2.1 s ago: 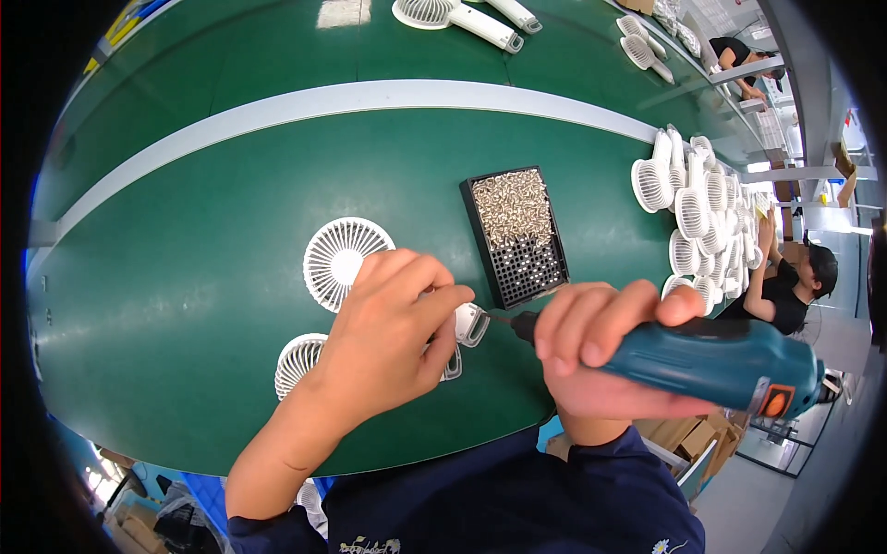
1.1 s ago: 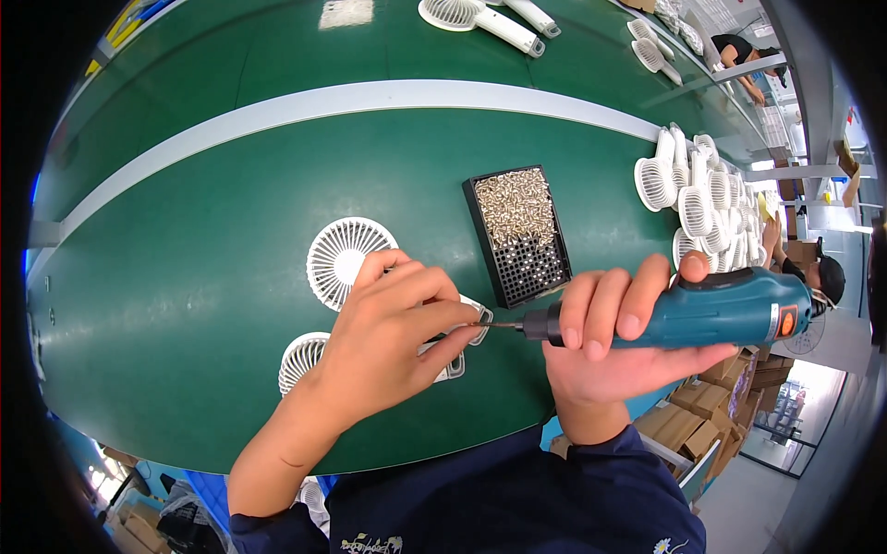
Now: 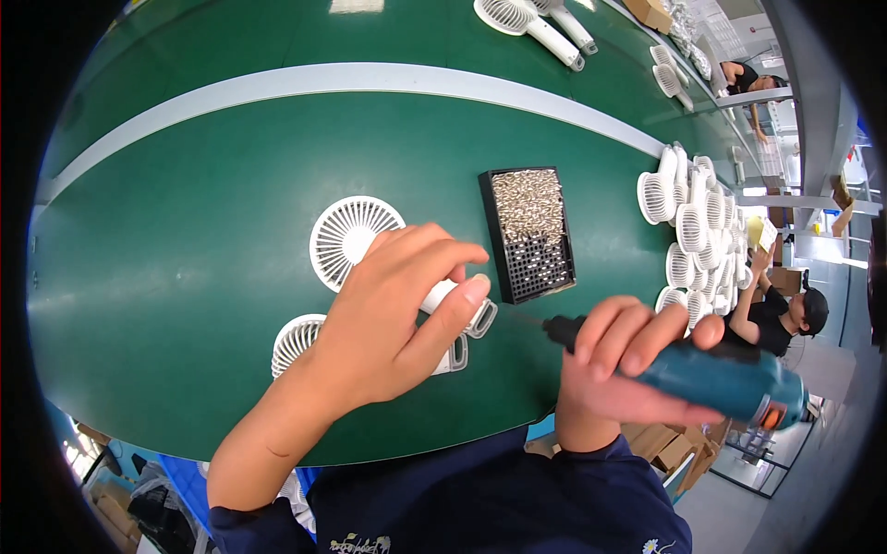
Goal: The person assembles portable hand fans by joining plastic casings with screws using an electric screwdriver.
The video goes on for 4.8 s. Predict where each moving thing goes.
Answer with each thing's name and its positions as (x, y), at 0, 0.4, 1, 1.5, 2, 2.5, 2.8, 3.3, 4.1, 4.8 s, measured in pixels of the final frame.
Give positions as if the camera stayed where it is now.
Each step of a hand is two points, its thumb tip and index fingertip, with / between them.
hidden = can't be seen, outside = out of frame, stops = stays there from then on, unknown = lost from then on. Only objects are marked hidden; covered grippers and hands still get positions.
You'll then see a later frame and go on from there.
teal electric screwdriver: (686, 371) (685, 302) (678, 306) (675, 290) (688, 323) (638, 441) (613, 429) (691, 355) (687, 298) (701, 325)
right hand: (725, 418)/(705, 323) (716, 360)/(685, 249) (707, 366)/(678, 255) (716, 340)/(683, 243) (722, 390)/(702, 272) (679, 475)/(631, 402) (641, 461)/(592, 385) (737, 412)/(721, 302) (716, 355)/(679, 250) (743, 377)/(725, 278)

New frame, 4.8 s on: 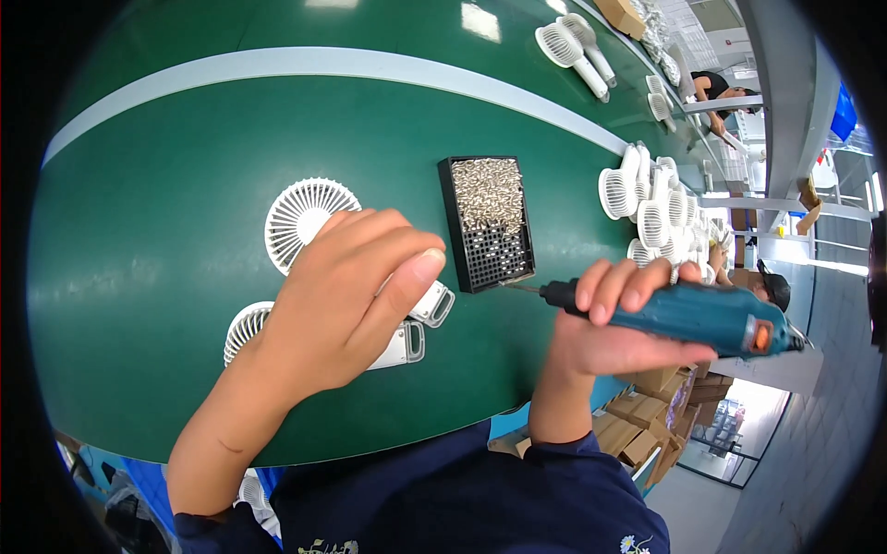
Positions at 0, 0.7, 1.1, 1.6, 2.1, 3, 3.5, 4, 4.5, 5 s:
teal electric screwdriver: (668, 312) (607, 414) (598, 419) (596, 401) (596, 383) (599, 366) (582, 404) (591, 390) (583, 370) (584, 364)
left hand: (421, 258)/(434, 253) (434, 263)/(436, 251) (435, 261)/(437, 250) (425, 274)/(432, 256) (392, 351)/(437, 328) (378, 343)/(425, 330) (378, 314)/(425, 299) (385, 313)/(425, 300) (378, 324)/(405, 318) (392, 339)/(414, 326)
right hand: (714, 363)/(693, 263) (655, 465)/(590, 361) (645, 465)/(580, 384) (650, 453)/(594, 345) (654, 437)/(599, 312) (669, 411)/(624, 302) (657, 452)/(606, 364) (660, 431)/(619, 349) (654, 419)/(604, 313) (650, 412)/(597, 307)

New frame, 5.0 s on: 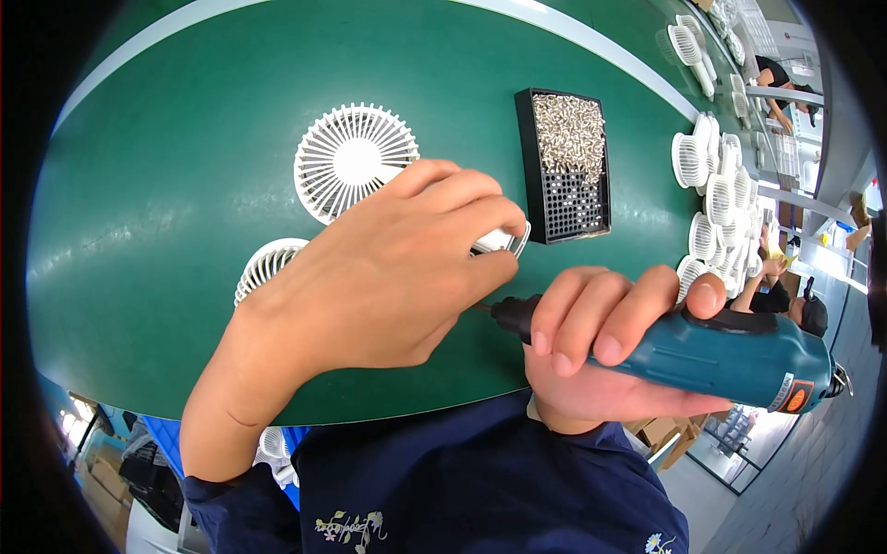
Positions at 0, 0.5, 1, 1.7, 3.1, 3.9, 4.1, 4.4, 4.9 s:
teal electric screwdriver: (682, 352) (682, 367) (657, 420) (713, 342) (618, 283) (615, 263) (619, 259) (609, 265) (605, 273)
white handheld fan: (387, 176) (387, 171) (390, 166) outside stops
white handheld fan: (280, 267) (276, 265) (277, 263) outside stops
bunch of white handheld fans: hidden hidden hidden hidden hidden (236, 401) (252, 401) (261, 412) (153, 474)
left hand: (449, 292)/(478, 279) (452, 283)/(486, 273) (447, 255)/(493, 247) (445, 309)/(452, 241) (268, 436)/(252, 436) (273, 392)/(268, 377) (291, 387)/(277, 368) (292, 387)/(273, 377) (120, 486)/(114, 458)
right hand: (730, 414)/(715, 289) (735, 431)/(737, 314) (700, 490)/(702, 374) (750, 384)/(749, 291) (654, 273)/(613, 245) (654, 253)/(612, 224) (657, 250)/(616, 220) (648, 258)/(607, 227) (644, 263)/(597, 234)

